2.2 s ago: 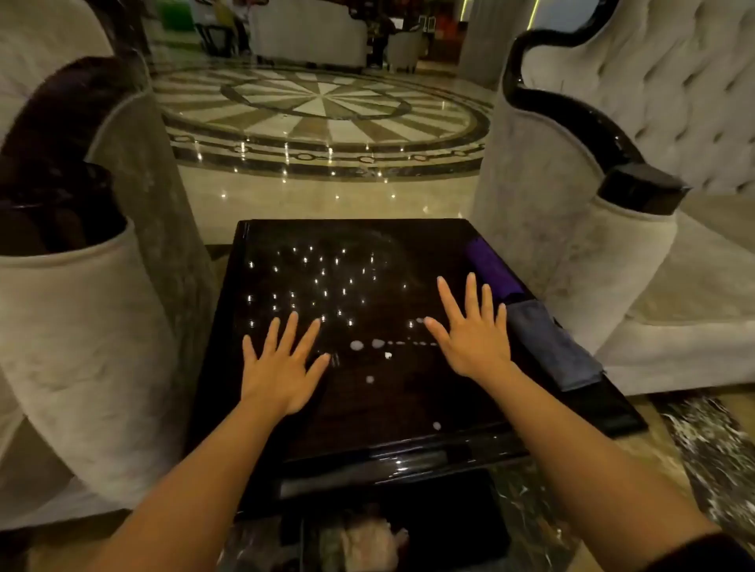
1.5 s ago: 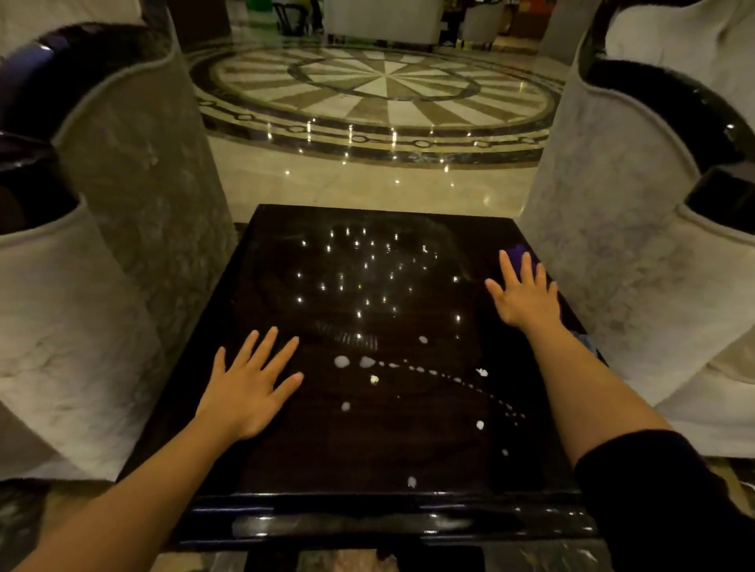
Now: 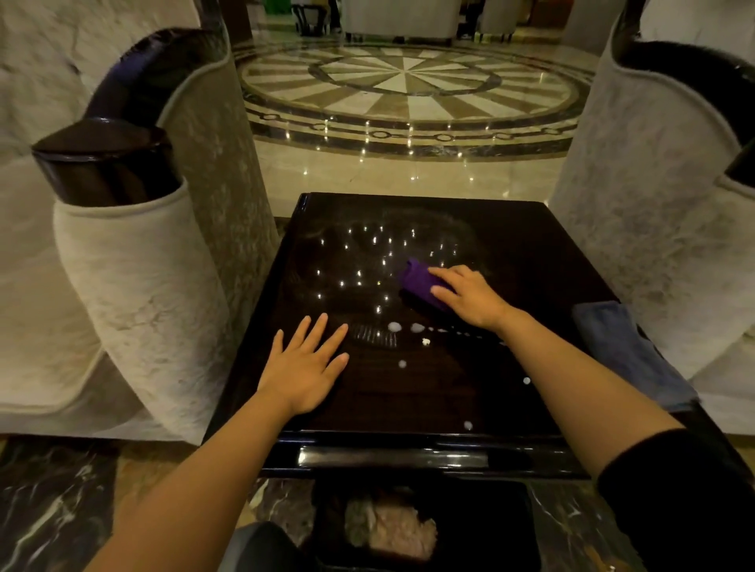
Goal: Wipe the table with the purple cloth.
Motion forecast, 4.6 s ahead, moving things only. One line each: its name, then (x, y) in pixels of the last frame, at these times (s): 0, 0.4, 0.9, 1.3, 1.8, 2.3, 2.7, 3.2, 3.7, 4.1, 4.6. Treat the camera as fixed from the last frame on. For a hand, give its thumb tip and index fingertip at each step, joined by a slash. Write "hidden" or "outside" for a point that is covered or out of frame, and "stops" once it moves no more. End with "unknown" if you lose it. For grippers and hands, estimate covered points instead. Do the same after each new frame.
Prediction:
purple cloth: (429, 287) (407, 294) (384, 376) (401, 454) (520, 358) (524, 311) (518, 320) (470, 385) (389, 481) (428, 454) (451, 417)
left hand: (343, 352)/(342, 319) (344, 353)/(343, 320) (345, 353)/(342, 320) (344, 352)/(341, 319) (344, 351)/(341, 320) (342, 353)/(340, 318) (342, 353)/(341, 319) (341, 354)/(340, 320) (344, 349)/(341, 316) (348, 347)/(344, 323) (432, 329)/(444, 322)
right hand: (431, 289)/(430, 269) (413, 294)/(411, 275) (395, 381)/(386, 340) (404, 439)/(394, 395) (505, 319)/(499, 282) (528, 305)/(523, 285) (523, 317)/(524, 297) (480, 377)/(485, 347) (402, 455)/(404, 415) (440, 402)/(429, 361) (439, 371)/(452, 342)

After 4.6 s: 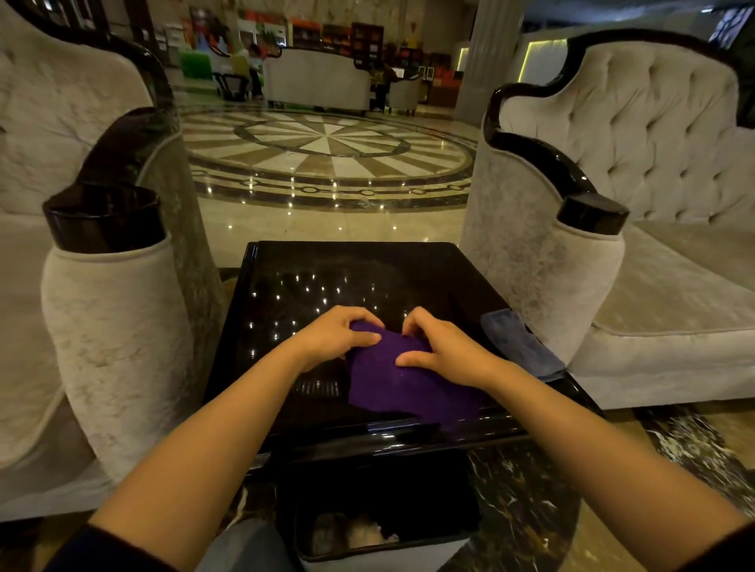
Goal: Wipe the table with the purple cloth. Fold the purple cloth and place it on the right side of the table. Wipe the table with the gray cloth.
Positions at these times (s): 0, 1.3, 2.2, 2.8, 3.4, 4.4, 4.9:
purple cloth: (403, 380) (443, 347) (471, 277) (472, 284) stops
gray cloth: (521, 343) (521, 343) (521, 343) (513, 338) (496, 344) (429, 362) (348, 389)
left hand: (382, 332)/(390, 326) (415, 329)/(417, 319) (357, 321)/(350, 303) (322, 348)/(315, 322) (308, 365)/(303, 341) (309, 365)/(303, 342) (305, 384)/(305, 341)
right hand: (391, 361)/(398, 336) (442, 342)/(430, 330) (482, 277)/(487, 270) (489, 338)/(498, 317) (472, 339)/(476, 318) (407, 371)/(392, 347) (340, 394)/(319, 376)

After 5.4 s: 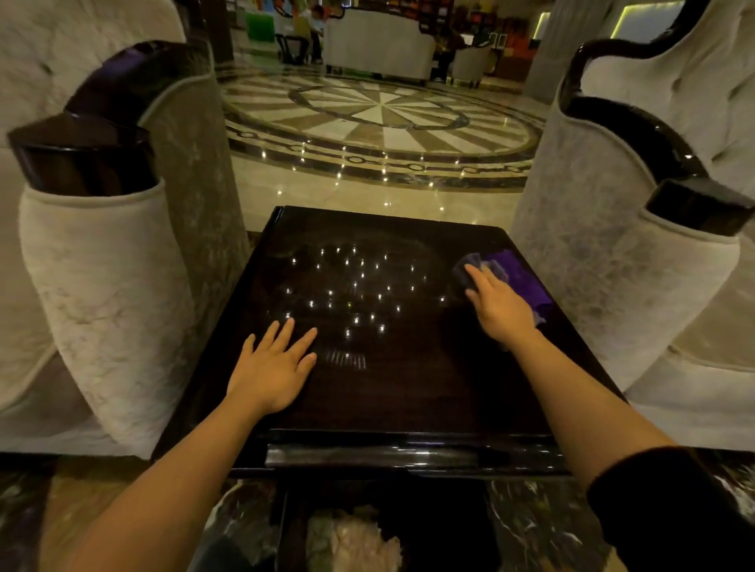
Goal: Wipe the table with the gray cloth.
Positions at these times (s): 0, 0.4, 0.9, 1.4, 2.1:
gray cloth: (493, 287) (485, 301) (391, 323) (366, 398) (567, 316)
right hand: (469, 287)/(470, 262) (459, 297)/(464, 275) (366, 337)/(351, 312) (343, 436)/(316, 407) (560, 323)/(549, 293)

